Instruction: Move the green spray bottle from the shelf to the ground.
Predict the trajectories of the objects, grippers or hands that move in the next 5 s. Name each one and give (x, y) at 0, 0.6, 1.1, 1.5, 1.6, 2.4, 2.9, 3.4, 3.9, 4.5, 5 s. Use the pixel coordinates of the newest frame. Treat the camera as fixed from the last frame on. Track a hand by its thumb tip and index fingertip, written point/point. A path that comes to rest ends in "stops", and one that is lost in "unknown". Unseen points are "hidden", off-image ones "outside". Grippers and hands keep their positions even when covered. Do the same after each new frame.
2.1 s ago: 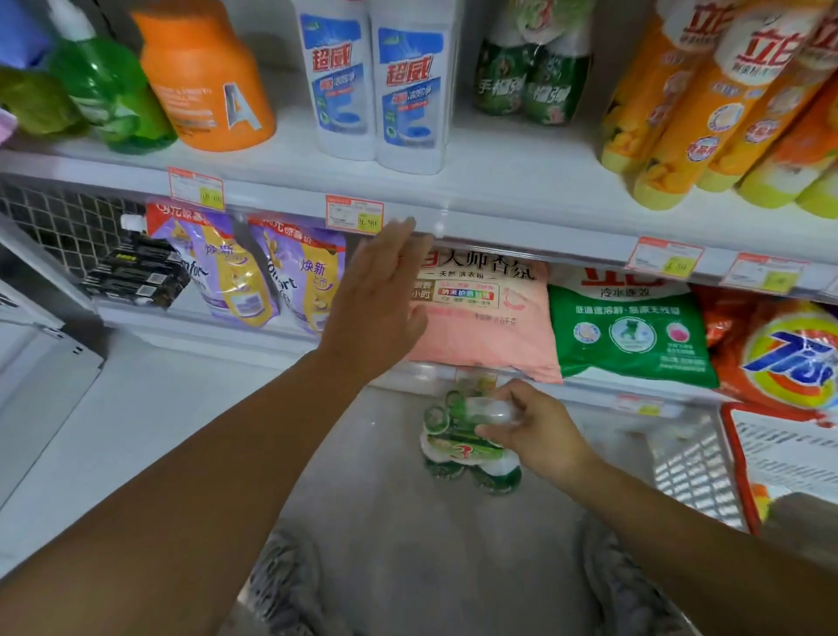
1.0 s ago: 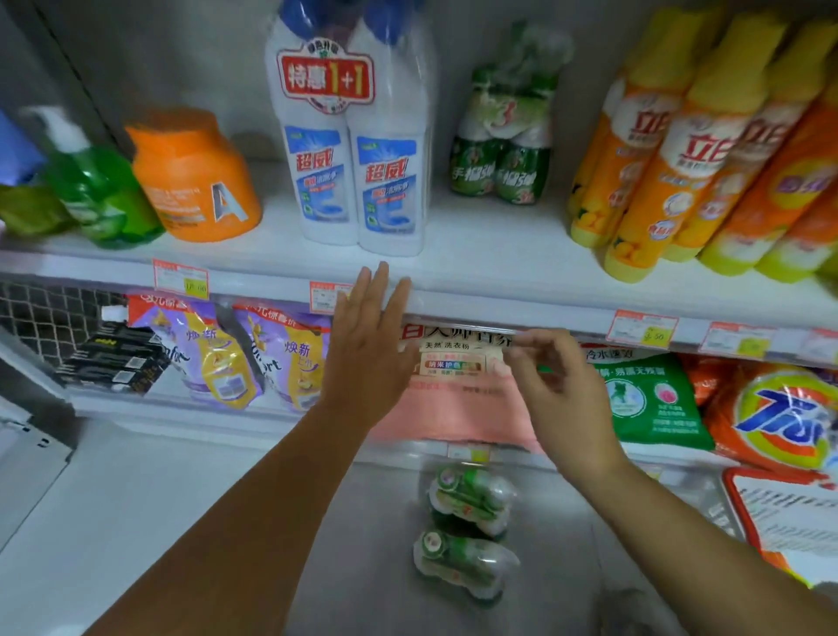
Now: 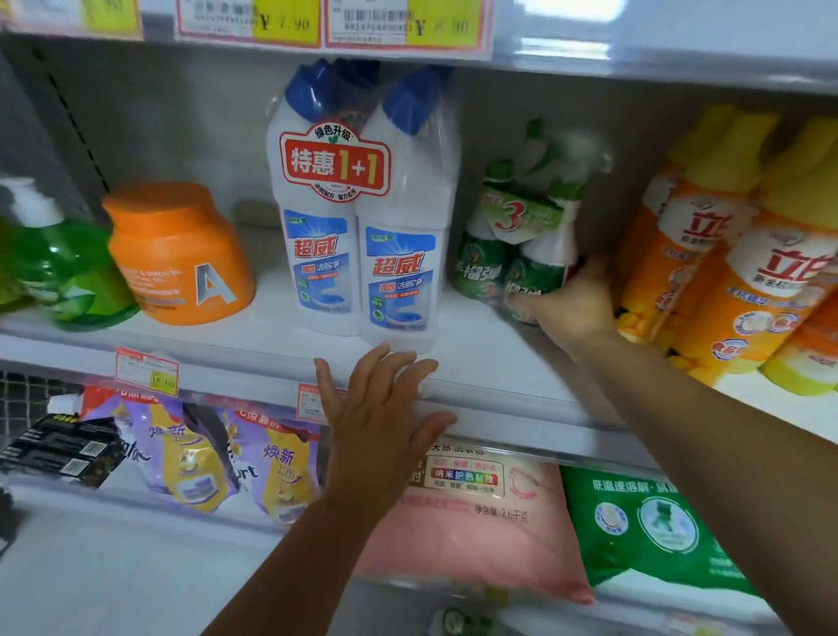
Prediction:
green spray bottle twin pack: (521, 229) (780, 557) outside outside outside outside outside (588, 296) (538, 246) (529, 222) (561, 230)
left hand: (450, 403)/(427, 368) outside/(570, 493) outside outside/(523, 551) outside/(516, 575) outside/(475, 584) outside/(501, 555) (522, 384)/(467, 339) (459, 410)/(431, 372) (454, 411)/(431, 372) outside/(380, 600)
right hand: (494, 296)/(564, 269) outside/(732, 451) outside (783, 519)/(734, 537) (756, 548)/(738, 551) outside/(760, 426) outside/(647, 497) (570, 394)/(610, 284) (535, 306)/(584, 257) (529, 276)/(564, 252) outside/(568, 608)

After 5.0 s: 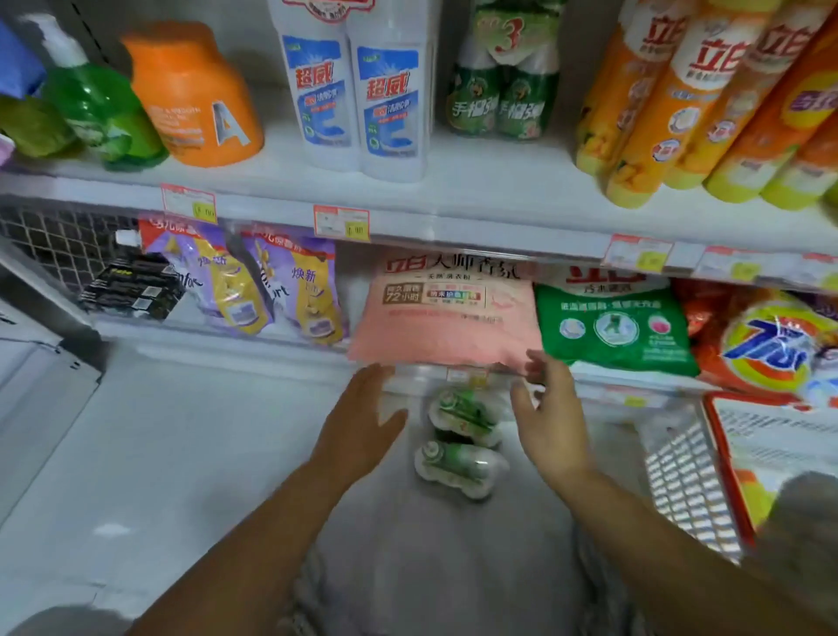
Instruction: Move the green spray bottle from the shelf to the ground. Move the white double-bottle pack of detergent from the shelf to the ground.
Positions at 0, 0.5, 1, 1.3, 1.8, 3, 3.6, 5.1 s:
green spray bottle twin pack: (460, 468) (455, 470) (480, 400) (526, 230) (516, 113) (498, 81) stops
green spray bottle twin pack: (467, 416) (467, 416) (467, 416) (467, 416) (467, 416) (467, 416) (472, 425) (516, 101)
left hand: (404, 409)/(390, 364) (427, 509)/(403, 451) (443, 456)/(438, 387) (480, 308)/(465, 238) (494, 166)/(464, 111) (404, 361)/(397, 312) (419, 461)/(401, 413) (420, 224)/(397, 181)
right hand: (510, 385)/(522, 356) (473, 471)/(479, 447) (541, 344)/(537, 301) (527, 310)/(561, 210) (517, 175)/(538, 97) (529, 333)/(532, 313) (488, 425)/(496, 410) (513, 157)/(546, 98)

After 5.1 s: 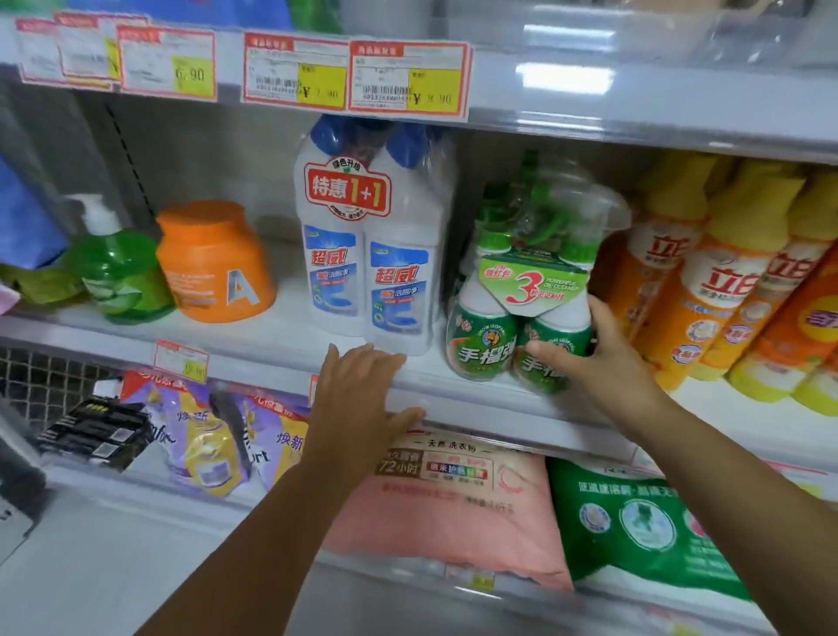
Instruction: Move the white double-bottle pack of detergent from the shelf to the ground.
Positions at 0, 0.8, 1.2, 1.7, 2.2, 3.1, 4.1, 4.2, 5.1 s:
green spray bottle twin pack: (528, 295) (544, 288) stops
white detergent double-bottle pack: (371, 236) (396, 252) (418, 283) (485, 427) (500, 479) (447, 516) (456, 518) (458, 533) (412, 633)
left hand: (425, 404)/(403, 354) (329, 387)/(297, 331) (302, 441)/(242, 320) outside/(418, 576) outside/(422, 594) outside/(326, 581) outside/(359, 616) outside/(361, 617) outside/(362, 623)
right hand: (526, 348)/(556, 292) (350, 239)/(380, 199) (390, 280)/(412, 182) (695, 454)/(668, 357) (715, 434)/(627, 442) outside/(586, 485) (658, 580)/(633, 495) (623, 578)/(612, 507) outside

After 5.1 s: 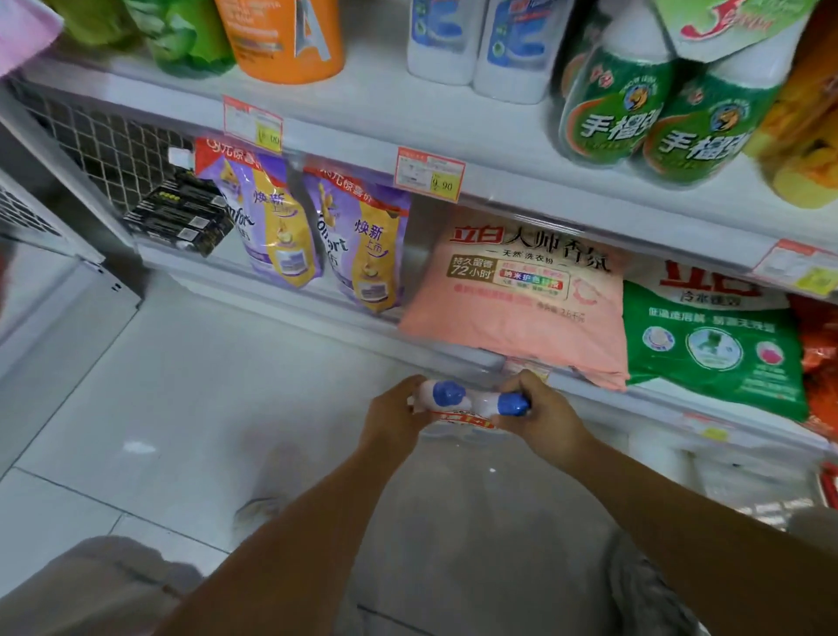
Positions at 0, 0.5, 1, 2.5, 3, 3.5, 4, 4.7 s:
white detergent double-bottle pack: (484, 42) (484, 42) (484, 42) (674, 288) (627, 338) (635, 376) (654, 416) (622, 398)
left hand: (437, 419)/(431, 391) (418, 326)/(429, 300) (406, 152)/(380, 88) (516, 437)/(483, 325) (523, 425)/(496, 344) (552, 579)/(490, 419) (489, 459)/(448, 352) (461, 485)/(438, 396)
right hand: (496, 424)/(509, 408) (500, 341)/(498, 326) (493, 8)/outside outside outside/(767, 145) (797, 218)/(721, 179) outside/(732, 215) outside/(757, 210)

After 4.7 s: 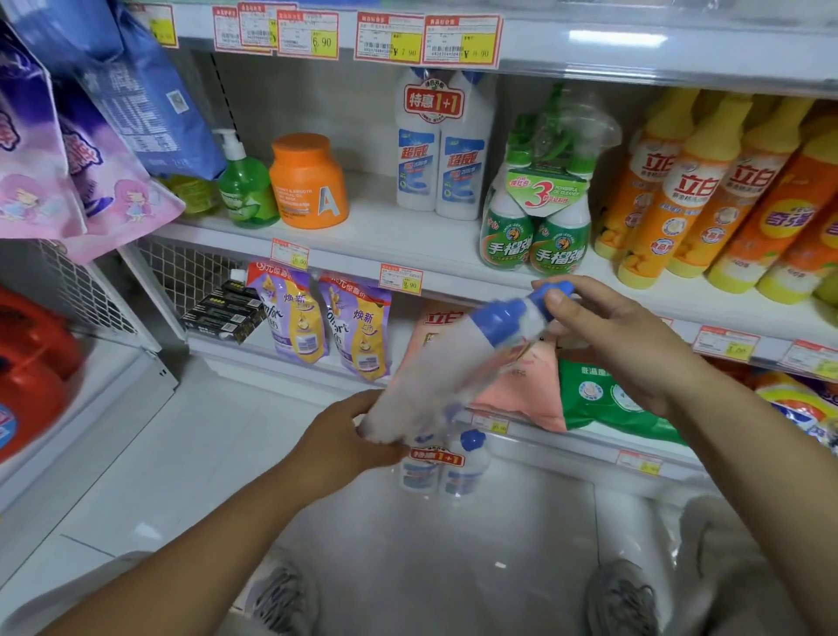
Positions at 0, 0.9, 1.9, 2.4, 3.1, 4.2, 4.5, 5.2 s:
white detergent double-bottle pack: (458, 365) (430, 497) stops
white detergent double-bottle pack: (443, 142) (443, 142) (443, 142) (438, 132) (407, 148) (451, 318) (457, 333) (424, 366)
left hand: (415, 457)/(402, 408) (411, 514)/(398, 485) (385, 281)/(374, 257) (383, 249)/(372, 237) (386, 252)/(367, 220) (417, 420)/(408, 368) (404, 426)/(397, 366) (353, 418)/(364, 342)
right hand: (537, 301)/(529, 290) (455, 509)/(460, 501) (439, 289)/(433, 276) (438, 183)/(483, 160) (410, 187)/(425, 178) (521, 278)/(530, 240) (562, 271)/(524, 273) (543, 350)/(518, 307)

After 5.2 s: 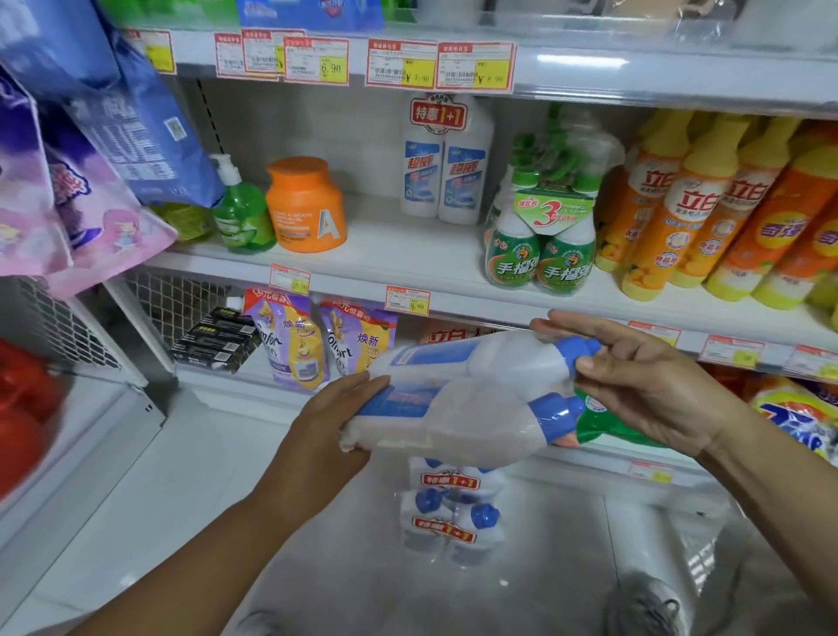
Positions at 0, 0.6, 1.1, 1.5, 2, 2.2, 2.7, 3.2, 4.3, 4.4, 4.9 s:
white detergent double-bottle pack: (465, 397) (465, 381) (442, 520) (434, 561) (436, 560) (444, 564) stops
white detergent double-bottle pack: (445, 157) (445, 157) (445, 157) (445, 157) (445, 157) (445, 157) (445, 157) (443, 146) (444, 297) (452, 309) (473, 367)
left hand: (375, 451)/(387, 371) (384, 427)/(378, 383) (407, 539)/(398, 492) (418, 579)/(411, 550) (427, 571)/(420, 548) (413, 479)/(405, 435) (401, 269)/(383, 238) (396, 279)/(387, 263) (395, 386)/(388, 343) (413, 405)/(392, 353) (426, 457)/(406, 393)
right hand: (582, 374)/(545, 328) (572, 331)/(550, 327) (476, 498)/(482, 465) (465, 565)/(464, 551) (462, 571)/(466, 551) (467, 481)/(466, 480) (437, 206)/(449, 183) (427, 180)/(478, 169) (467, 341)/(469, 299) (495, 316)/(531, 255) (551, 287)/(524, 297)

